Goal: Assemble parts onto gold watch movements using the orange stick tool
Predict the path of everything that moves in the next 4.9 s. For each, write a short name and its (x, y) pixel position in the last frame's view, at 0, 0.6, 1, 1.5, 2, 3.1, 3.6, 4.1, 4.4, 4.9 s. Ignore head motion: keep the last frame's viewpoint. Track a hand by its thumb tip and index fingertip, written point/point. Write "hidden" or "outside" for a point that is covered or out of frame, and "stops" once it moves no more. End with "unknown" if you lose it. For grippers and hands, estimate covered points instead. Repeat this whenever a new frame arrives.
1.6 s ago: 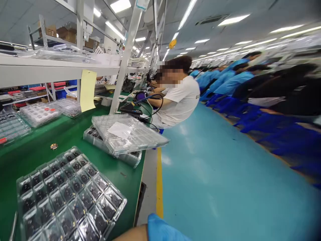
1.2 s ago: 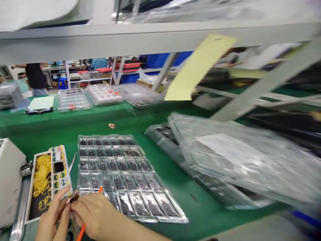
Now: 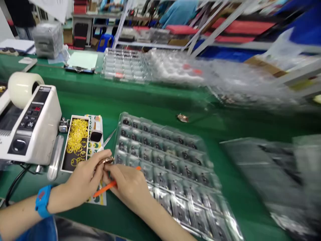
gold watch case: (105, 162) (104, 157) (104, 160) (106, 160) (107, 160) (103, 157) (106, 161) (101, 159) (98, 161) (100, 162)
orange stick tool: (116, 182) (122, 198) (162, 192) (157, 195) (151, 201) (161, 195) (132, 192) (133, 192) (146, 183) (138, 195)
left hand: (102, 165)/(113, 154) (102, 156)/(105, 145) (107, 164)/(110, 152) (102, 162)/(115, 155) (103, 162)/(116, 154) (101, 158)/(109, 148) (106, 165)/(111, 152) (105, 163)/(109, 152) (105, 164)/(106, 158) (107, 167)/(107, 156)
right hand: (108, 168)/(105, 175) (106, 184)/(100, 179) (178, 187)/(129, 175) (141, 182)/(118, 179) (134, 190)/(114, 184) (139, 178)/(122, 178) (114, 172)/(107, 172) (117, 173)/(109, 173) (127, 167)/(118, 160) (128, 174)/(122, 181)

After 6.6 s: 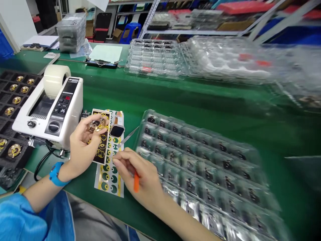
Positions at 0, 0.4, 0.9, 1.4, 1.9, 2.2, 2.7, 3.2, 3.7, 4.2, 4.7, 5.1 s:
gold watch case: (99, 125) (97, 128) (106, 136) (110, 138) (116, 139) (122, 148) (129, 155) (133, 153) (133, 155) (131, 155) (131, 153) (130, 156)
orange stick tool: (136, 177) (120, 170) (169, 191) (228, 175) (224, 170) (181, 167) (157, 188) (171, 160) (164, 160) (157, 161) (155, 161) (150, 156)
small black round part: hidden hidden hidden hidden (208, 173) (153, 165) (137, 160) (139, 155) (134, 156) (132, 157) (130, 153) (130, 156)
left hand: (99, 132)/(101, 117) (97, 135)/(102, 119) (115, 136)/(111, 134) (111, 132)/(111, 132) (123, 146)/(124, 129) (133, 164)/(134, 163) (137, 163)/(128, 170) (130, 161)/(140, 140) (129, 162)/(138, 146) (133, 163)/(139, 152) (137, 155)/(136, 149) (135, 157)/(133, 152)
right hand: (115, 159)/(114, 166) (107, 156)/(108, 162) (149, 170)/(145, 177) (222, 170)/(202, 163) (202, 170)/(220, 181) (154, 164)/(165, 174) (143, 170)/(130, 167) (145, 154)/(142, 161) (141, 156)/(139, 162) (138, 154)/(138, 162) (137, 154)/(144, 152) (135, 155)/(141, 164)

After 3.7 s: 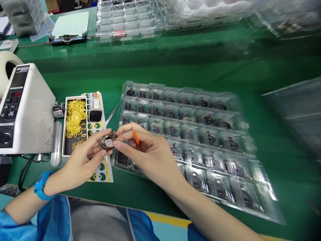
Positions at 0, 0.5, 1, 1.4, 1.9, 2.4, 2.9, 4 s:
gold watch case: (108, 142) (107, 142) (105, 141) (105, 144) (101, 142) (103, 147) (102, 149) (99, 152)
orange stick tool: (136, 139) (131, 141) (128, 143) (124, 139) (128, 171) (133, 157) (130, 159) (142, 157)
left hand: (105, 151)/(112, 131) (110, 151)/(114, 137) (110, 142)/(108, 136) (109, 144)/(109, 138) (97, 141)/(101, 144) (108, 152)/(106, 140) (103, 151)/(108, 142) (106, 153)/(103, 150)
right hand: (115, 141)/(114, 148) (113, 140)/(114, 147) (111, 140)/(116, 137) (111, 141)/(117, 149) (115, 152)/(110, 150) (110, 145)/(105, 146) (111, 149)/(104, 149) (124, 144)/(117, 144)

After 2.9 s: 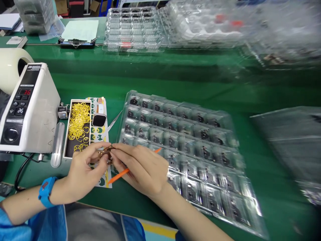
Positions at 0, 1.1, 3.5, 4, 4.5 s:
gold watch case: (106, 153) (103, 157) hidden (113, 159) (113, 163)
orange stick tool: (134, 166) (148, 165) hidden (139, 155) (132, 157)
piece of clear tape: hidden hidden outside (90, 203) (111, 165)
left hand: (106, 156)/(112, 147) (111, 158)/(107, 155) outside/(4, 180) (82, 217)/(70, 215) (112, 159)/(102, 174)
right hand: (115, 154)/(109, 154) (130, 151)/(124, 151) unknown

